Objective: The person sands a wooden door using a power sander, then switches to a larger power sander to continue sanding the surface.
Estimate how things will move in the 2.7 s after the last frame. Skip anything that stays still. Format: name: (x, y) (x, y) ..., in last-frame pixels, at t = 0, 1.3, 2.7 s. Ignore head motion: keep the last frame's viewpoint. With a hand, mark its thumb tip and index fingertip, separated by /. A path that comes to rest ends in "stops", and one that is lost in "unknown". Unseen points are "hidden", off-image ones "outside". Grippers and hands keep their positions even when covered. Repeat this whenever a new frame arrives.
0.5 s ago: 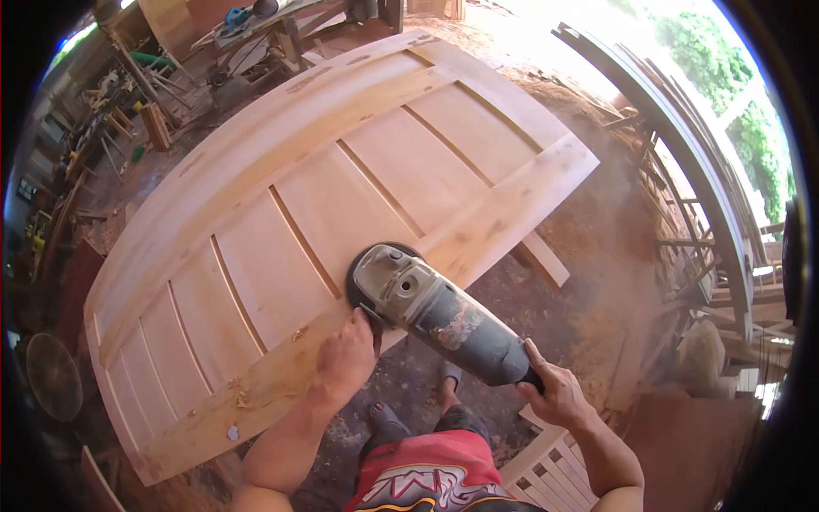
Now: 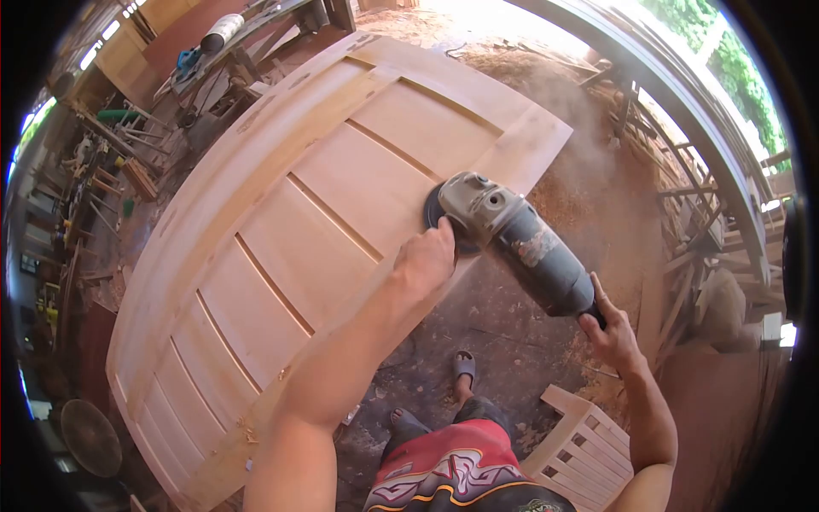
large gray power sander: (514, 243) (405, 363) (424, 388)
left hand: (444, 248)/(432, 227) (346, 377)/(331, 362) (362, 395)/(346, 379)
right hand: (587, 319)/(595, 275) (487, 439)/(500, 387) (499, 463)/(513, 419)

